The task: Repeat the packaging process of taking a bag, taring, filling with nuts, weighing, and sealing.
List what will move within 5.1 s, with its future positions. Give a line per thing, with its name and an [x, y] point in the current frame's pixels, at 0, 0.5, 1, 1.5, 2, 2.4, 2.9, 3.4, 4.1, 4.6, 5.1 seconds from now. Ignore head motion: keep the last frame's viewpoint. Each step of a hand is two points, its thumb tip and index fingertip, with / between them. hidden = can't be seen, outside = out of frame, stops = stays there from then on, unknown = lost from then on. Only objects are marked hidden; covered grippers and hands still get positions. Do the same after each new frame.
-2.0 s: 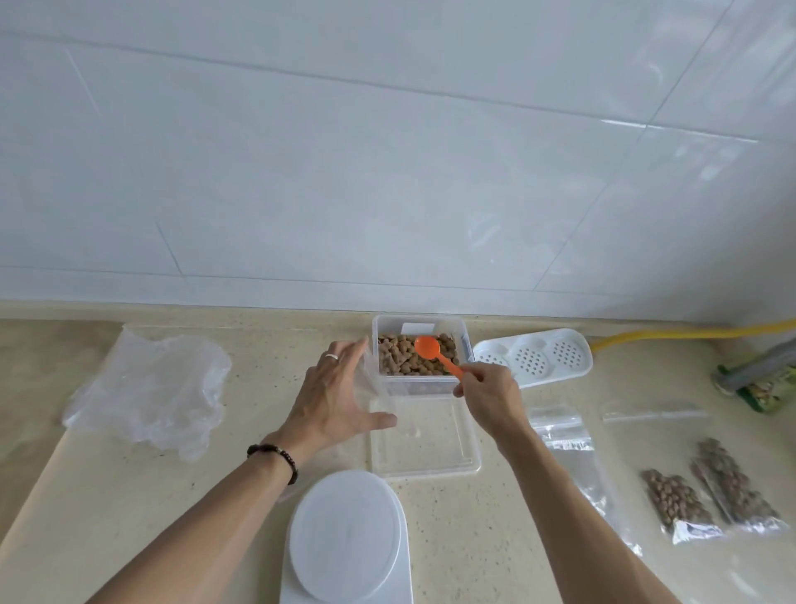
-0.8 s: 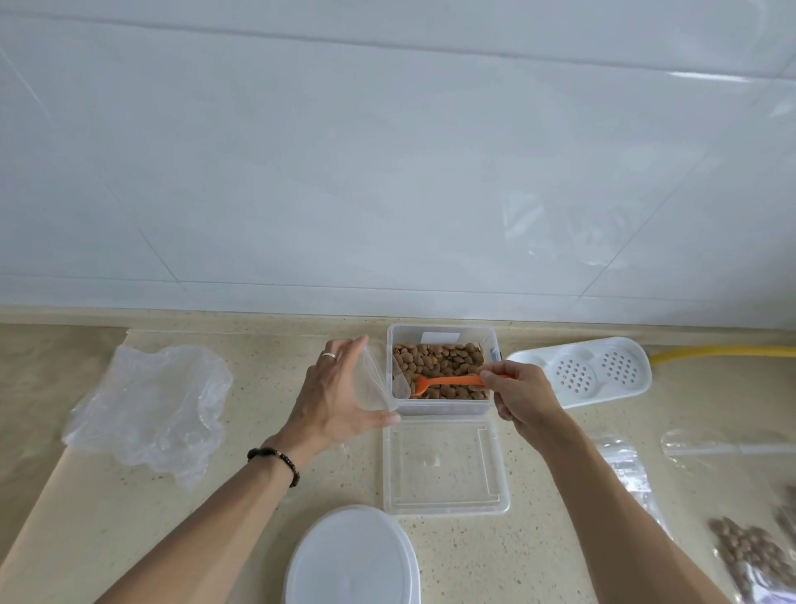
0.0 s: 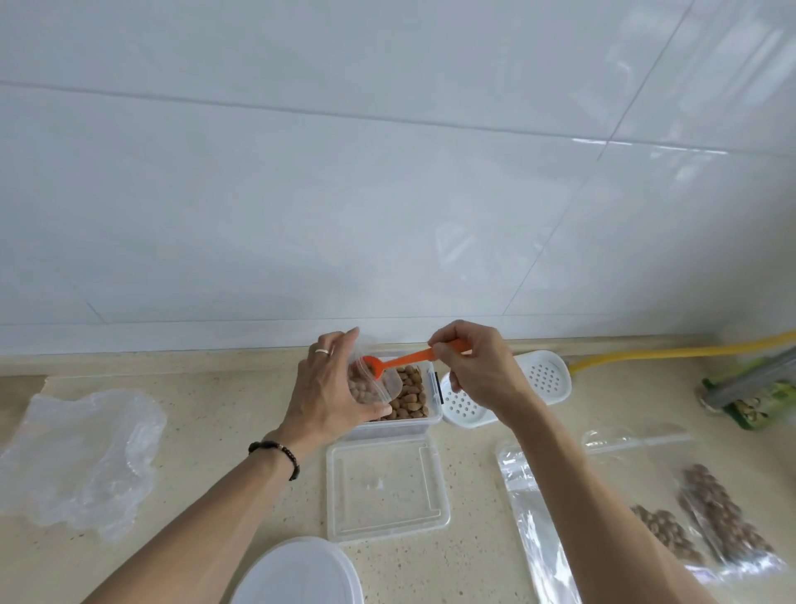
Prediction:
orange plastic spoon: [413, 357] [409, 353] [404, 356] [390, 354] [425, 370] [397, 401] [416, 390] [434, 363] [387, 366] [423, 388] [390, 401]
clear zip bag: [369, 385] [368, 387] [354, 392] [352, 387] [333, 394] [324, 400] [330, 396] [359, 387] [356, 388] [325, 398] [315, 400]
left hand: [392, 409]/[354, 327] [394, 408]/[350, 329] [380, 419]/[338, 336] [378, 410]/[331, 331] [354, 422]/[313, 342] [352, 433]/[309, 352] [351, 428]/[321, 355] [374, 412]/[350, 344] [372, 411]/[342, 340] [342, 425]/[318, 350] [334, 426]/[305, 354]
right hand: [440, 344]/[434, 348] [437, 341]/[428, 349] [437, 344]/[430, 345] [418, 345]/[410, 349] [450, 358]/[442, 361] [419, 393]/[412, 395] [449, 390]/[443, 389] [471, 361]/[467, 360] [413, 358]/[406, 363] [446, 380]/[437, 382] [419, 393]/[412, 394]

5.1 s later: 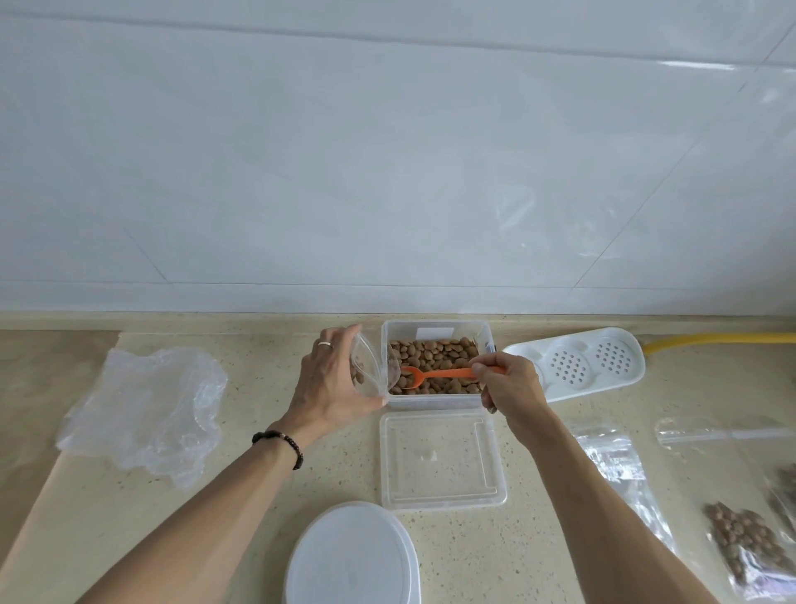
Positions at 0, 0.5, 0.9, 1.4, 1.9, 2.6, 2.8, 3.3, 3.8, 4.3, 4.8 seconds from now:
orange plastic spoon: [446, 374] [478, 342] [455, 324] [481, 315] [472, 380] [480, 338] [464, 326] [431, 324] [448, 381] [604, 578] outside
clear zip bag: [371, 369] [384, 360] [408, 353] [401, 352] [383, 372] [394, 362] [404, 356] [389, 345] [378, 385] [480, 535] [486, 582]
left hand: [390, 396]/[360, 321] [398, 387]/[374, 313] [430, 376]/[395, 297] [422, 381]/[388, 305] [399, 404]/[373, 325] [409, 388]/[384, 313] [422, 382]/[389, 305] [421, 376]/[379, 297] [410, 426]/[365, 326] outside/[478, 463] outside/[486, 505]
right hand: [478, 367]/[470, 368] [519, 346]/[512, 345] [484, 309]/[474, 318] [515, 305]/[504, 307] [496, 370]/[488, 373] [521, 344]/[514, 342] [508, 319]/[499, 319] [467, 309]/[454, 317] [505, 364]/[492, 362] outside outside

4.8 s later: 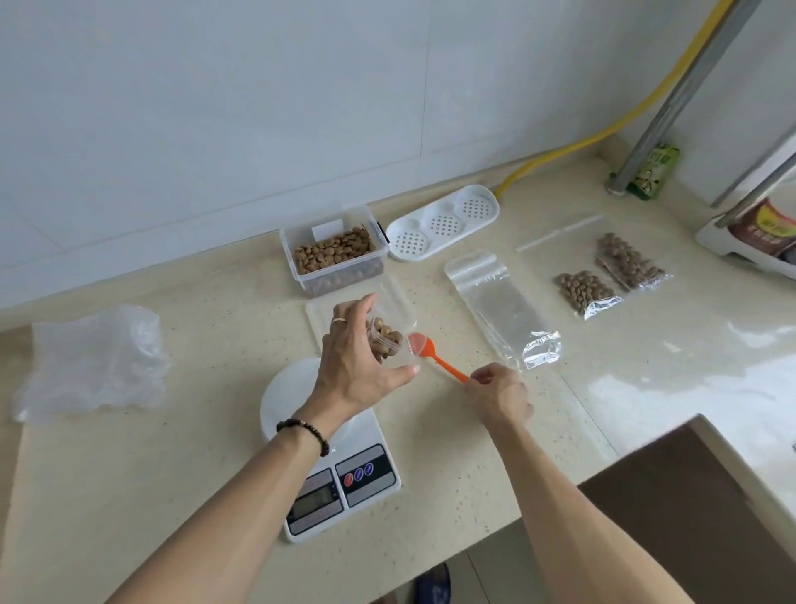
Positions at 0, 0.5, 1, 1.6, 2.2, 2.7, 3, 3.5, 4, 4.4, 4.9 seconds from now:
orange plastic spoon: [448, 366] [464, 374] stops
clear zip bag: [387, 338] [376, 311] [332, 322] [288, 359] [327, 382] [311, 382] [311, 382] [311, 382] [311, 382] [311, 382] [318, 365]
left hand: [420, 368]/[375, 296] [417, 350]/[359, 265] [283, 291]/[303, 300] [277, 353]/[271, 351] [308, 364]/[307, 344] [275, 472]/[256, 428] [289, 537]/[258, 479] [293, 558]/[257, 494] [306, 461]/[288, 413] [371, 354]/[364, 316] [344, 296]/[337, 307]
right hand: [476, 386]/[467, 379] [409, 304]/[411, 322] [355, 269]/[357, 290] [317, 313]/[320, 320] [401, 366]/[412, 348] [360, 409]/[372, 370] [360, 455]/[363, 402] [360, 479]/[360, 420] [388, 414]/[400, 374] [412, 370]/[431, 350] [375, 336]/[375, 321]

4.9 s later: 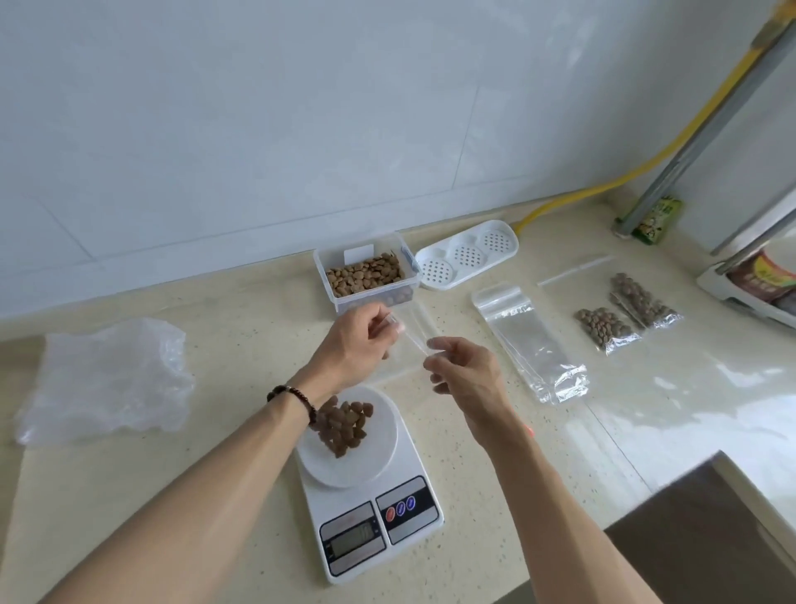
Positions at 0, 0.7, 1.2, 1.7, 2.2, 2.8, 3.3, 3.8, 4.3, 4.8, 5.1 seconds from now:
clear zip bag: [367, 390] [392, 358] [453, 325] [501, 296] [498, 268] [547, 241] [598, 250] [598, 306] stops
left hand: [400, 321]/[391, 331] [395, 282]/[392, 298] [469, 260]/[468, 274] [499, 231]/[514, 245] [476, 180]/[488, 197] [530, 178]/[540, 192] [587, 228]/[578, 235] [606, 313]/[568, 297] [601, 319]/[574, 296] [534, 339]/[493, 313] [534, 340]/[496, 314]
right hand: [427, 362]/[425, 348] [416, 297]/[422, 311] [489, 263]/[506, 281] [524, 220]/[537, 241] [517, 187]/[527, 198] [592, 162]/[583, 176] [630, 242]/[628, 255] [628, 301]/[639, 303] [624, 316]/[610, 306] [542, 324]/[542, 306] [548, 321]/[537, 311]

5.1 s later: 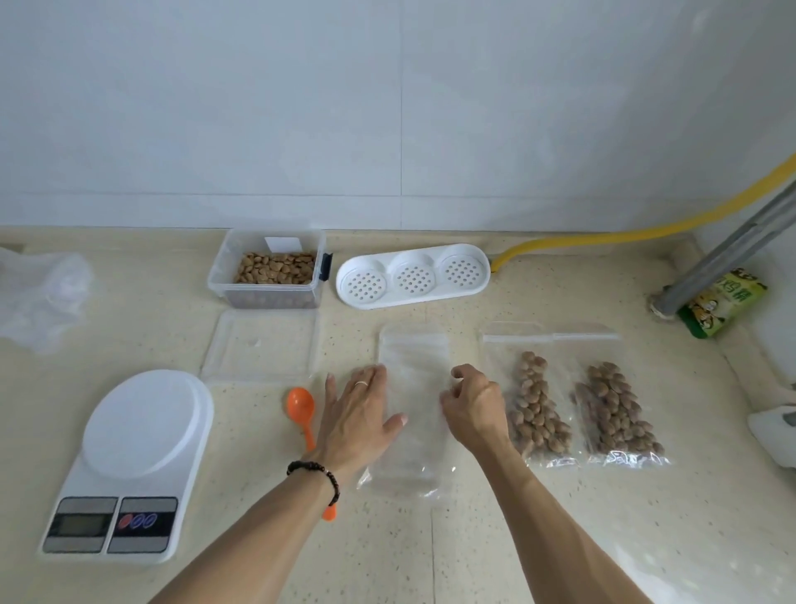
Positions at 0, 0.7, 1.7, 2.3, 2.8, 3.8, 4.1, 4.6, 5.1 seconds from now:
clear zip bag: [414, 408] [397, 284] [107, 421] [90, 425] stops
left hand: [406, 407]/[381, 358] [369, 334]/[369, 297] [80, 399]/[81, 370] [32, 461]/[32, 419] [36, 580]/[34, 515] [40, 585]/[41, 518] [28, 567]/[36, 494] [155, 488]/[174, 427] [197, 459]/[219, 406]
right hand: [451, 391]/[452, 373] [435, 307]/[439, 303] [197, 424]/[192, 433] [186, 465]/[213, 455] [129, 570]/[168, 518] [113, 573]/[147, 517] [112, 561]/[151, 510] [263, 506]/[288, 494] [314, 481]/[310, 476]

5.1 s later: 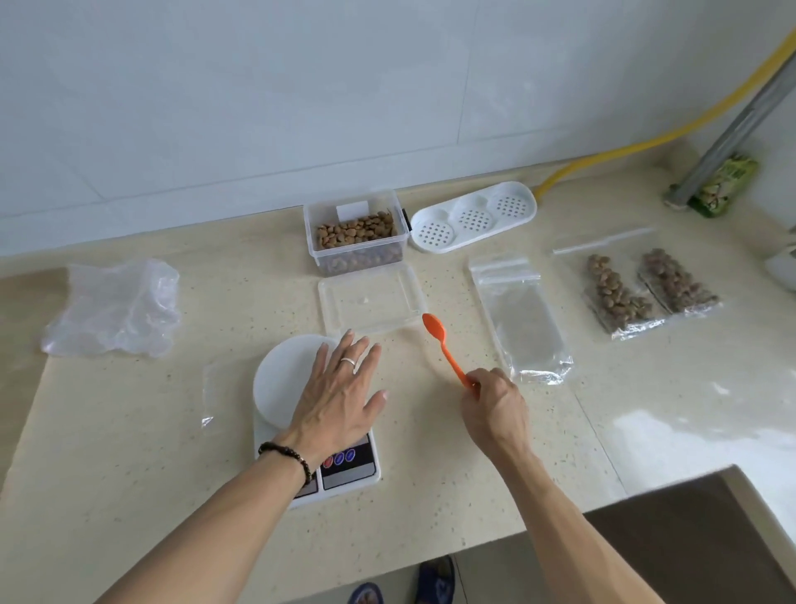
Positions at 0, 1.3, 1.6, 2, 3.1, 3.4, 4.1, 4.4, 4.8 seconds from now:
orange plastic spoon: [454, 362] [346, 252] [357, 232] [380, 211] [390, 219] [400, 200] [387, 204] [383, 205] [374, 203]
clear zip bag: [271, 384] [324, 301] [318, 286] [315, 266] [330, 239] [335, 234] [339, 226] stops
left hand: [383, 388]/[370, 349] [352, 326]/[314, 243] [344, 302]/[311, 238] [338, 278]/[306, 227] [356, 259]/[321, 237] [361, 253]/[327, 233] [366, 238]/[330, 224] [365, 241]/[333, 225] [367, 238]/[326, 188]
right hand: [475, 386]/[465, 387] [347, 290]/[352, 299] [375, 260]/[364, 273] [402, 200]/[401, 196] [424, 204]/[421, 200] [435, 187]/[434, 184] [420, 183]/[417, 178] [413, 184]/[409, 181] [397, 181]/[393, 180]

